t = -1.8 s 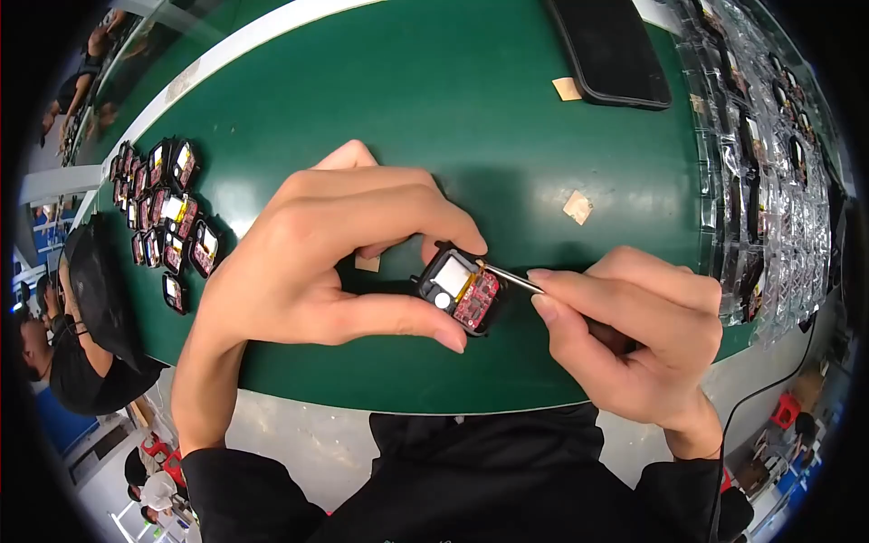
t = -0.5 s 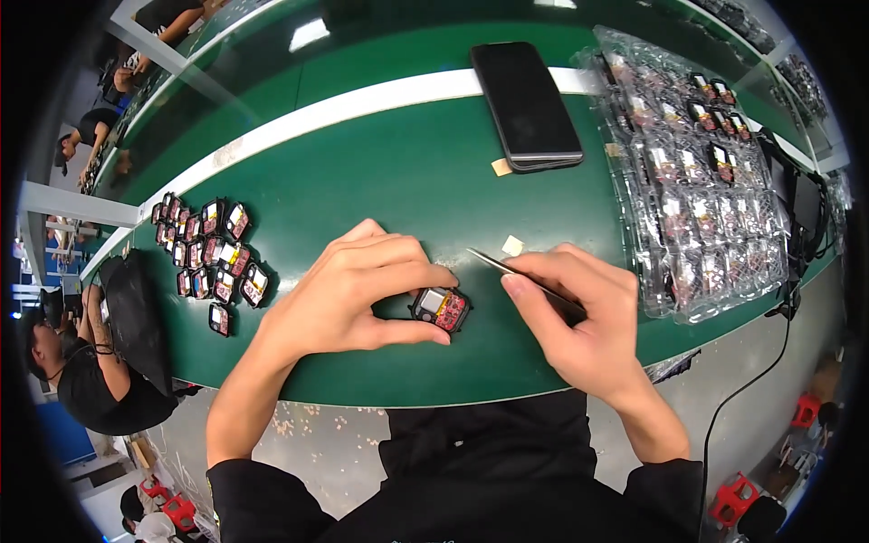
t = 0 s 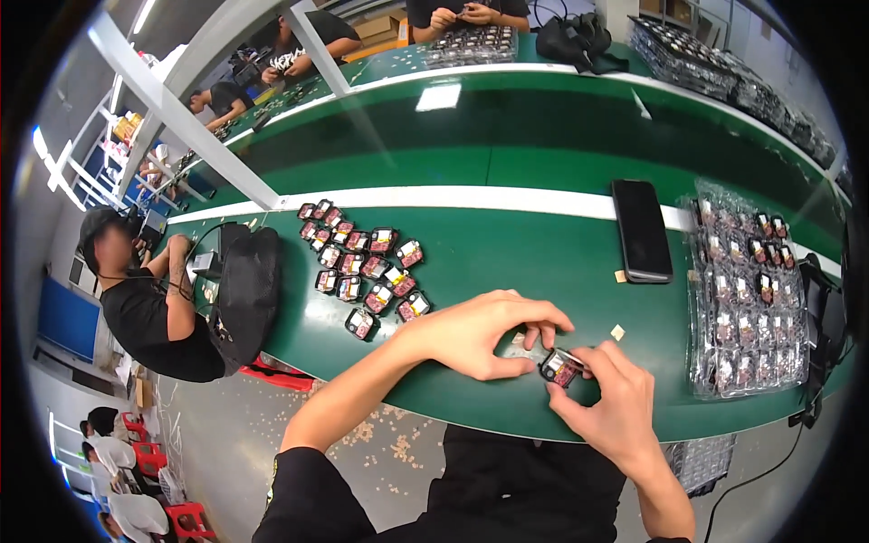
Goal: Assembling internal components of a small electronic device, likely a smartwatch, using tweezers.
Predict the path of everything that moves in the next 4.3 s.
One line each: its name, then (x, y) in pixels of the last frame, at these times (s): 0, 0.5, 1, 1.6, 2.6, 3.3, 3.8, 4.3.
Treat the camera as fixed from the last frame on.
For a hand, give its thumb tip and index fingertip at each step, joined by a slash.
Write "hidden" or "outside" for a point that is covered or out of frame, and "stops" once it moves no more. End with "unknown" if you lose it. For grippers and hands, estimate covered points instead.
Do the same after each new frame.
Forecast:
metal tweezers: (577, 362) (701, 276) (770, 203) (634, 391) (619, 347) (607, 366) (600, 363) (598, 362)
open black smartwatch case: (559, 368) (745, 248) (746, 216) stops
open black smartwatch case: (307, 210) (309, 203) (307, 195) (571, 336) (572, 341) (566, 364) stops
left hand: (527, 367)/(569, 328) (321, 202)/(305, 202) (311, 195)/(308, 190) (561, 357)/(593, 329) (551, 362)/(572, 317) (550, 388)/(569, 337) (554, 386)/(565, 334) (545, 386)/(561, 336)
right hand: (557, 386)/(577, 359) (736, 271)/(754, 254) (755, 205)/(764, 213) (613, 396)/(614, 382) (617, 357)/(612, 339) (606, 369)/(607, 363) (608, 374)/(607, 351) (606, 371)/(604, 351)

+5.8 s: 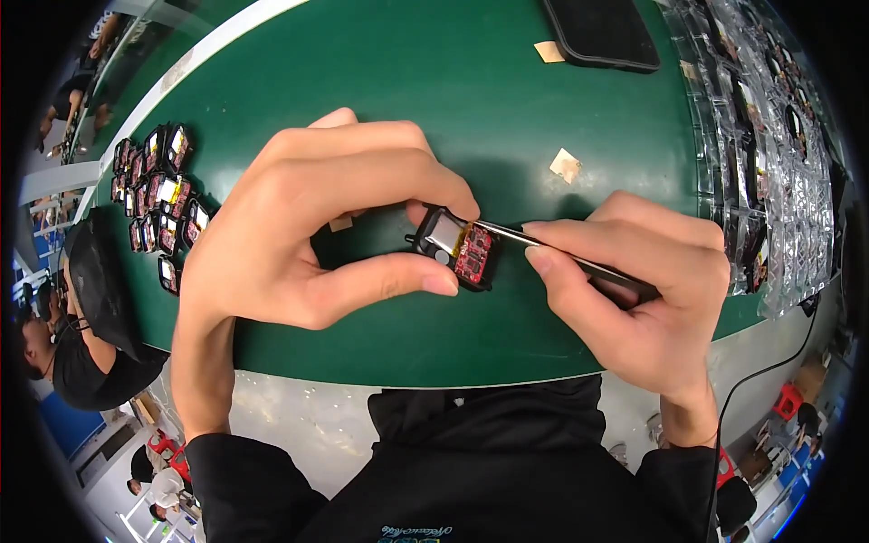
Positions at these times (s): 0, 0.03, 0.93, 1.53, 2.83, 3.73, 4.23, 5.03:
metal tweezers: (550, 252) (550, 252) (572, 252) (519, 252) (834, 169) (605, 275) (570, 253) (555, 245)
open black smartwatch case: (456, 247) (456, 247) (459, 232) (504, 217) (818, 152) stops
open black smartwatch case: (178, 147) (178, 147) (178, 147) (178, 147) (179, 144) (454, 213) (467, 240) (466, 236)
left hand: (433, 304)/(447, 212) (432, 304)/(446, 212) (430, 289)/(458, 196) (430, 274)/(496, 182) (191, 172)/(192, 115) (441, 264)/(454, 161) (448, 295)/(484, 191) (450, 301)/(459, 187)
right hand: (552, 255)/(535, 229) (553, 255)/(536, 228) (569, 251)/(560, 227) (480, 280)/(502, 217) (828, 155)/(825, 155) (590, 275)/(592, 245) (570, 256)/(564, 238) (560, 254)/(549, 220)

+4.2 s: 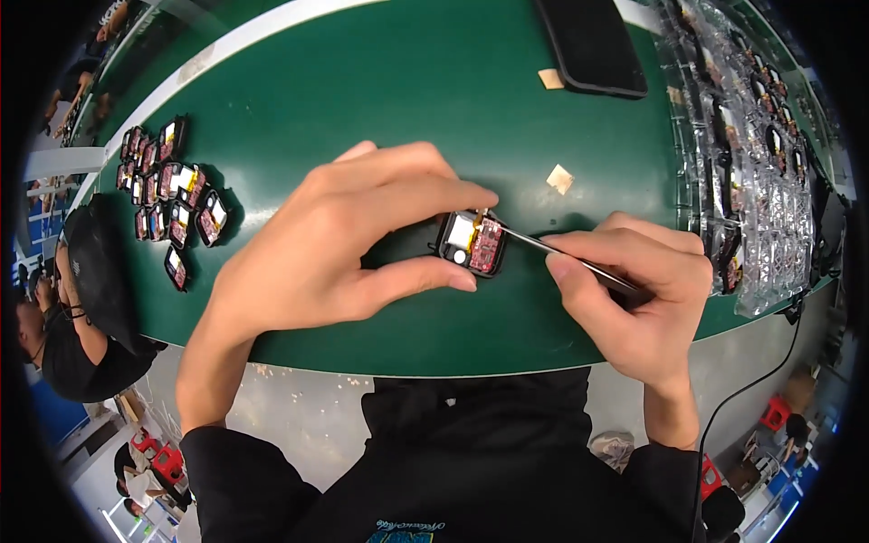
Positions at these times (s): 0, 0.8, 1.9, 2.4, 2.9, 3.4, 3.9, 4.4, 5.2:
metal tweezers: (559, 255) (547, 248) (546, 261) (544, 265) (543, 266) (557, 234) (512, 242) hidden hidden
open black smartwatch case: (471, 242) (470, 238) (457, 252) (458, 256) (454, 255) (461, 248) (481, 246) (766, 183) (794, 160)
open black smartwatch case: (212, 217) (212, 217) (212, 217) (212, 217) (212, 217) (212, 217) (212, 217) (209, 227) (427, 215)
left hand: (452, 291)/(488, 200) (454, 295)/(466, 196) (436, 326)/(460, 212) (438, 315)/(459, 221) (437, 311)/(453, 226) (439, 296)/(467, 218) (456, 303)/(496, 200) (216, 270)/(211, 229) (446, 257)/(462, 166)
right hand: (560, 259)/(555, 243) (551, 257)/(543, 226) (550, 266)/(538, 240) (539, 266)/(525, 243) (538, 266)/(525, 243) (553, 253)/(556, 232) (484, 281)/(499, 214) (762, 212)/(789, 191) (719, 310)/(720, 255)

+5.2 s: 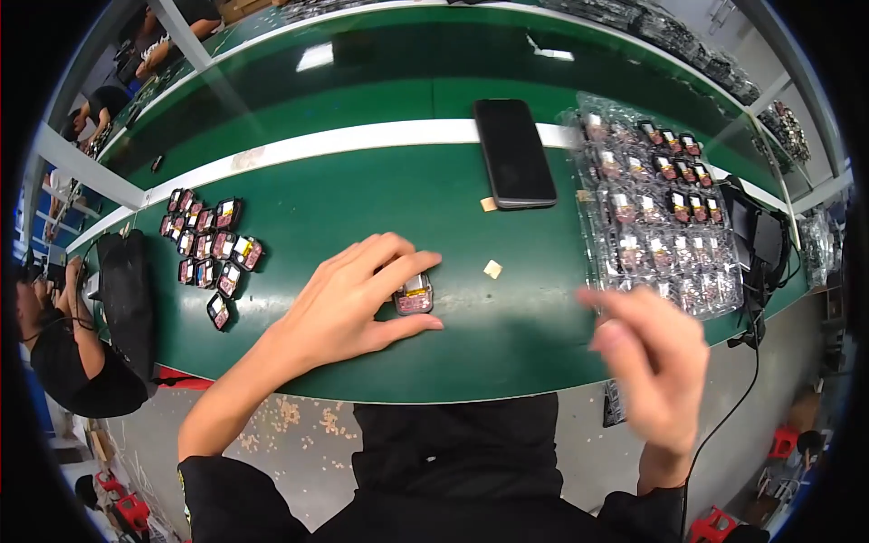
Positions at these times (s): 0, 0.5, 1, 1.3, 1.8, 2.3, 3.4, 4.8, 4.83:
metal tweezers: hidden (492, 308) (476, 319) (474, 316) (462, 312) (473, 322) stops
open black smartwatch case: (413, 292) (422, 308) (423, 313) (422, 310) (422, 312) (418, 318) stops
left hand: (425, 323)/(435, 262) (409, 345)/(424, 285) (414, 354)/(424, 290) (416, 354)/(419, 285) (412, 357)/(420, 287) (400, 361)/(412, 294) (407, 361)/(420, 300) (411, 368)/(415, 303) (410, 368)/(415, 303)
right hand: (602, 326)/(591, 290) (487, 313)/(484, 298) (472, 322)/(468, 309) (478, 324)/(472, 304) (476, 319)/(465, 299) (479, 329)/(467, 310) stops

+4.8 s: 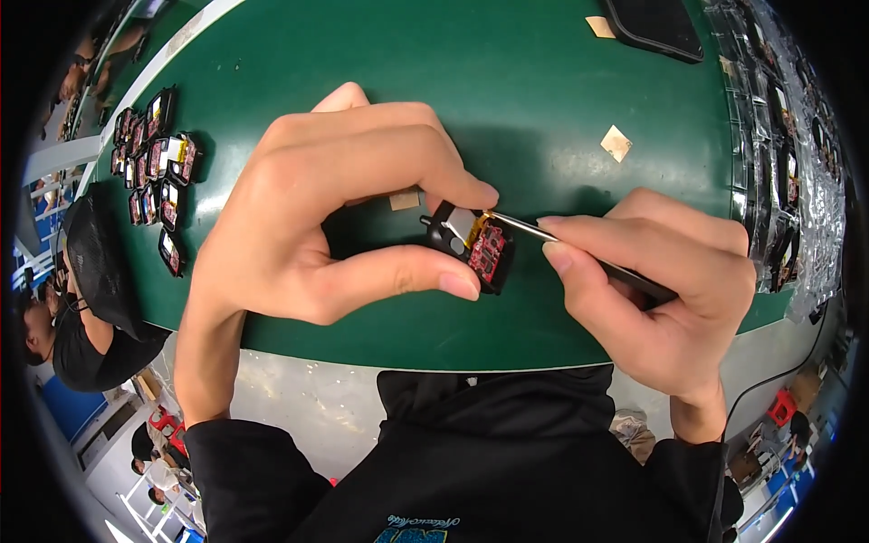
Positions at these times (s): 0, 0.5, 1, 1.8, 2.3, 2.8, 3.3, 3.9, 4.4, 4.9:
left hand: (454, 326)/(460, 198) (452, 328)/(453, 198) (454, 322)/(456, 189) (455, 325)/(460, 185) (459, 320)/(457, 187) (455, 308)/(457, 187) (455, 317)/(458, 183) (454, 330)/(443, 198) (446, 313)/(450, 198) (453, 313)/(460, 200)
right hand: (572, 251)/(553, 225) (579, 255)/(563, 226) (580, 251)/(570, 216) unknown

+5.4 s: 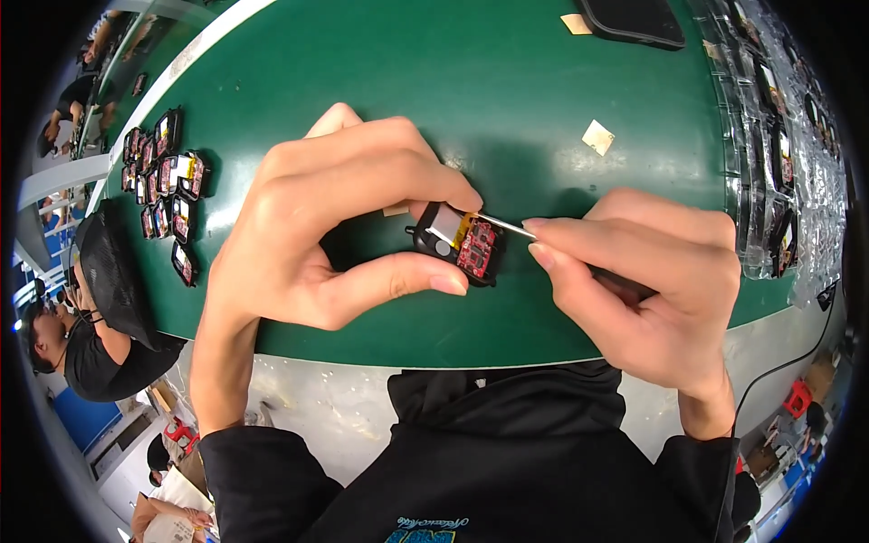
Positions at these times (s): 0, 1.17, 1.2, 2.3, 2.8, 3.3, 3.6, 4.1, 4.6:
metal tweezers: (543, 240) (524, 235) (525, 236) (531, 232) (525, 231) (551, 253) (549, 255) (554, 260) (607, 252)
left hand: (448, 310)/(449, 197) (453, 307)/(465, 193) (453, 308)/(464, 193) (452, 298)/(463, 186) (448, 305)/(459, 188) (444, 326)/(452, 196) (447, 323)/(454, 203) (444, 319)/(449, 214) (450, 294)/(478, 197)
right hand: (558, 244)/(537, 227) (565, 256)/(549, 228) (566, 256)/(549, 228) (559, 252)/(558, 224) (558, 248)/(548, 222) (567, 259)/(554, 233) (563, 260)/(547, 238) (557, 257)/(542, 236) (591, 253)/(596, 222)

